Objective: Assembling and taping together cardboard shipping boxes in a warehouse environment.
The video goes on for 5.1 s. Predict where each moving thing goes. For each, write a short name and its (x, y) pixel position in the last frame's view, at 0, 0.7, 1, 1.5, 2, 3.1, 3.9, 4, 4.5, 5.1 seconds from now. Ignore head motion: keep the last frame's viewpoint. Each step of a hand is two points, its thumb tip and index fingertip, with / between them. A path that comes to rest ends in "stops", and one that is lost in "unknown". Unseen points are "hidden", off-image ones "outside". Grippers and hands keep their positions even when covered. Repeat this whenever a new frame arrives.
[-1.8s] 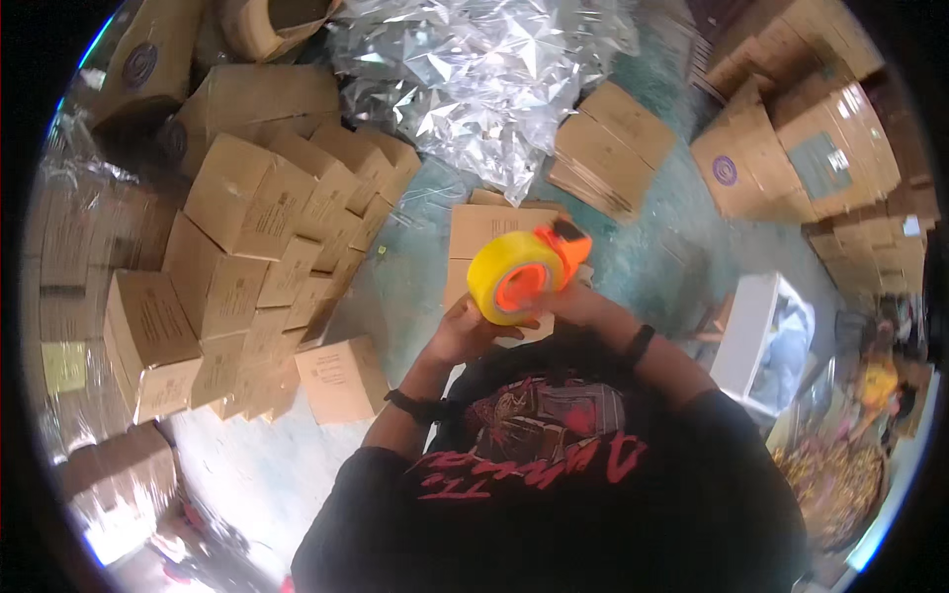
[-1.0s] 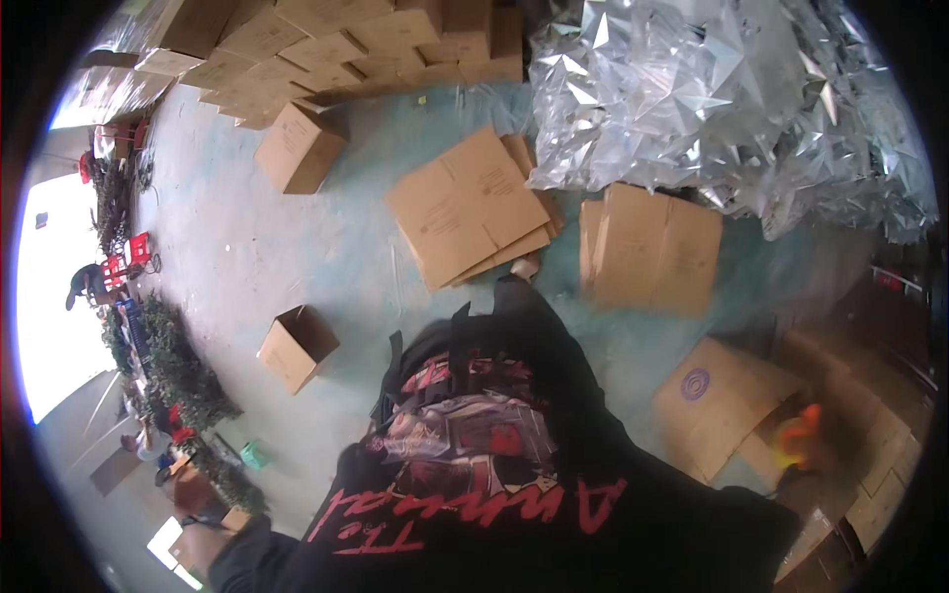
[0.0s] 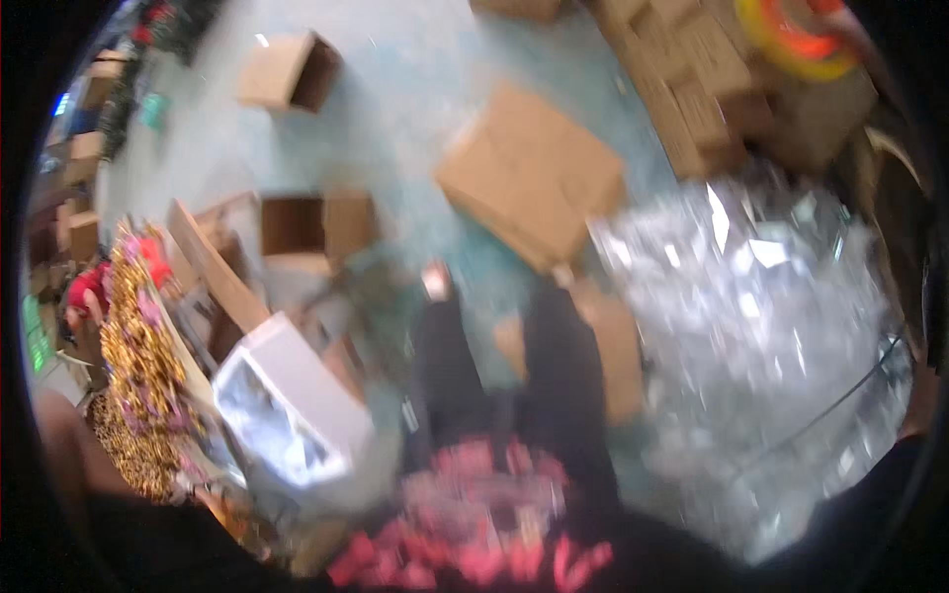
orange tape dispenser with yellow tape roll: hidden (606, 175) (601, 165) (549, 182) (585, 202) (594, 180) (630, 176) (621, 173) (628, 177) (627, 166)
brown cardboard shipping box: (534, 173) (534, 173) (534, 173) (534, 173) (519, 165) (521, 155) (524, 146) (511, 148) (524, 140) (605, 143)
left hand: (123, 357)/(151, 344) (401, 225)/(404, 220) (435, 245)/(439, 243) (470, 243)/(468, 244) (541, 227)/(538, 228) (538, 211)/(542, 209) (544, 194)/(541, 196) (541, 197)/(538, 199) (575, 196)/(580, 197) (552, 248)/(564, 231)

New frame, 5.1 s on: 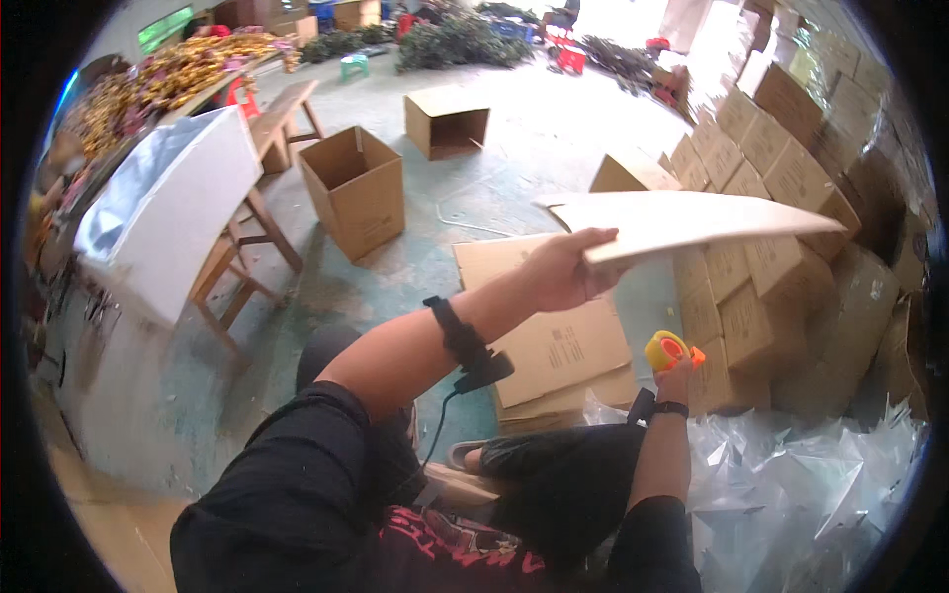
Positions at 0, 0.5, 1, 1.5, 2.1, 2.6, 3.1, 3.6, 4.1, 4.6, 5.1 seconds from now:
orange tape dispenser with yellow tape roll: (670, 353) (632, 304) (578, 244) (586, 218) (562, 284) (526, 322) (574, 342) (629, 270) (484, 331) (536, 279) (540, 195)
brown cardboard shipping box: (685, 221) (658, 303) (540, 263) (522, 236) (536, 247) (531, 270) (503, 234) (481, 267) (492, 287) (490, 298) (489, 254)
left hand: (604, 233)/(623, 239) (510, 335)/(499, 343) (567, 258)/(552, 231) (516, 241)/(531, 227) (532, 266)/(548, 257) (496, 265)/(484, 271) (426, 191)/(412, 209) (408, 267)/(404, 246) (461, 314)/(434, 278) (458, 375)/(455, 321) (442, 330)/(452, 324)
right hand: (679, 348)/(677, 336) (683, 371)/(674, 366) (565, 265)/(589, 257) (592, 231)/(604, 211) (591, 300)/(574, 257) (547, 337)/(549, 315) (590, 356)/(588, 322) (653, 253)/(628, 238) (485, 329)/(490, 317) (544, 270)/(544, 263) (552, 192)/(550, 178)

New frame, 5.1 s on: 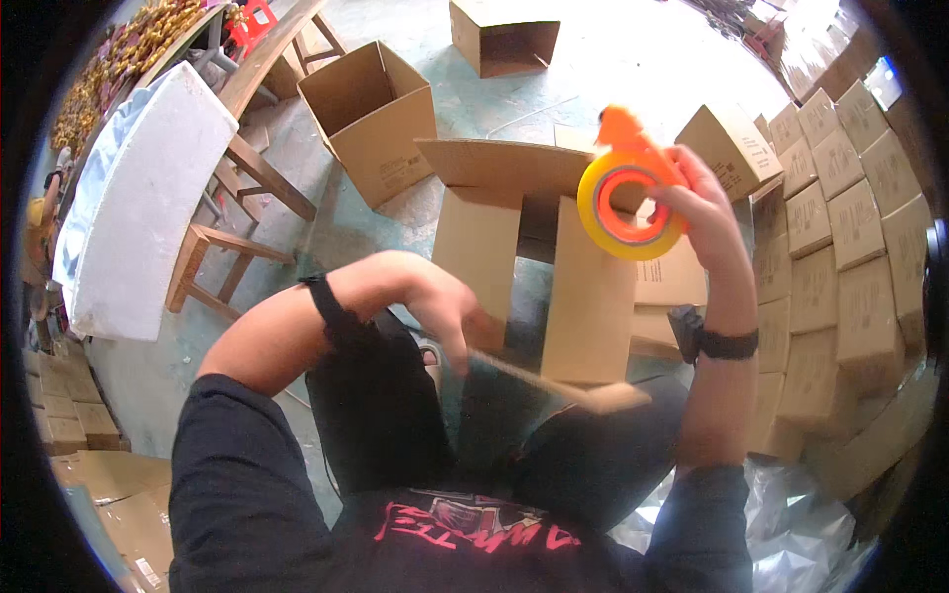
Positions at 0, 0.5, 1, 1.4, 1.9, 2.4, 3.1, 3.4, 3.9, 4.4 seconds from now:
orange tape dispenser with yellow tape roll: (632, 190) (620, 259) (644, 282) (654, 318) (616, 336) (579, 263) (558, 282) (551, 281) (563, 273) (558, 274)
brown cardboard shipping box: (534, 274) (521, 280) (554, 292) (541, 300) stops
left hand: (453, 375)/(473, 342) (464, 320)/(507, 265) (536, 338)/(551, 292) (544, 327)/(545, 299) (501, 298)/(454, 207) (512, 277)/(439, 205) (512, 250)/(451, 210) (506, 244)/(447, 211) (532, 234)/(535, 266) (530, 257)/(534, 266)
right hand: (653, 192)/(652, 162) (634, 273)/(645, 232) (659, 312)/(662, 264) (674, 317)/(655, 284) (635, 327)/(617, 314) (595, 287)/(594, 238) (577, 310)/(564, 240) (572, 306)/(552, 244) (581, 296)/(570, 234) (575, 297)/(563, 237)

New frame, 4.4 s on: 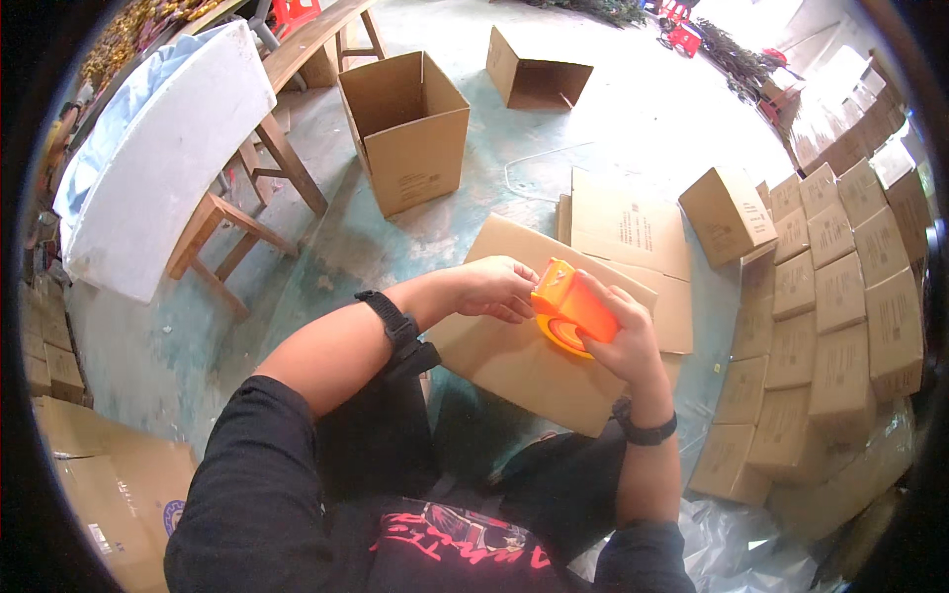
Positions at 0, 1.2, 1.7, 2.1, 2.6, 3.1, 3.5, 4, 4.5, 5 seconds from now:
orange tape dispenser with yellow tape roll: (574, 308) (530, 320) (535, 329) (559, 341) (583, 345) (568, 346) (539, 326) (515, 302) (502, 297) (511, 305)
left hand: (544, 289)/(546, 297) (475, 266)/(472, 269) (461, 242)/(438, 261) (494, 302)/(464, 281) (529, 326)/(535, 320) (510, 303)/(496, 310) (467, 281)/(460, 281) (460, 247)/(460, 254) (448, 260)/(457, 263) (477, 266)/(465, 277)
right hand: (585, 331)/(584, 274) (555, 357)/(532, 289) (545, 353)/(538, 308) (572, 371)/(562, 313) (604, 372)/(588, 318) (591, 373)/(573, 317) (558, 351)/(542, 302) (521, 322)/(522, 279) (519, 315)/(508, 279) (512, 329)/(515, 287)

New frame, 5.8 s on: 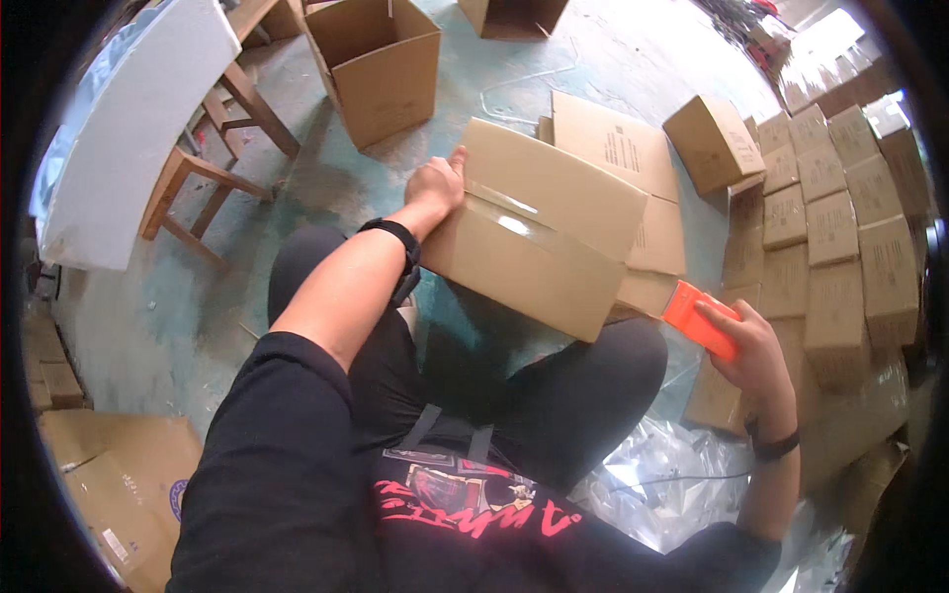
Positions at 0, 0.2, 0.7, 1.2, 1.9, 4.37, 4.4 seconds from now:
orange tape dispenser with yellow tape roll: (701, 320) (691, 304) (641, 289) (610, 167) (445, 225) (502, 315) (502, 316)
brown cardboard shipping box: (534, 228) (533, 227) (536, 228) (445, 151) (390, 246) (412, 192) (408, 194)
left hand: (462, 147)/(445, 178) (459, 149)/(441, 177) (508, 179)/(455, 165) (394, 141)/(367, 172) (359, 156)/(385, 181) (351, 179)/(311, 164) (347, 183)/(307, 174)
right hand: (714, 346)/(703, 301) (705, 326)/(691, 289) (638, 290)/(622, 267) (604, 171)/(625, 139) (469, 266)/(442, 165) (500, 322)/(497, 307) (499, 326)/(497, 312)

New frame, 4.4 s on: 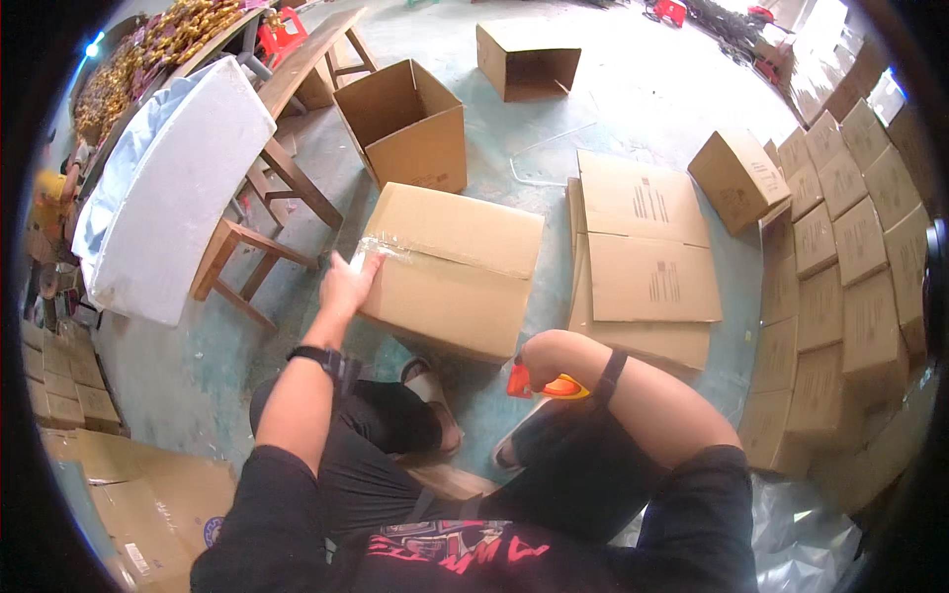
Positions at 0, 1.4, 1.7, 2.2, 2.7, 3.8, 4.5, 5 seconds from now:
orange tape dispenser with yellow tape roll: (543, 381) (497, 309) (485, 304) (553, 340) (582, 352) (586, 353) stops
brown cardboard shipping box: (449, 267) (498, 237) stops
left hand: (391, 257)/(353, 247) (453, 288)/(456, 277) (441, 265)/(460, 290) (386, 220)/(386, 240) (409, 259)/(393, 267) (401, 255)/(422, 281) stops
right hand: (540, 391)/(538, 377) (526, 340)/(491, 290) (506, 339)/(483, 280) (575, 367)/(554, 313) (601, 373)/(573, 333) (591, 359)/(573, 327) (586, 356)/(574, 329) (577, 353)/(576, 330)

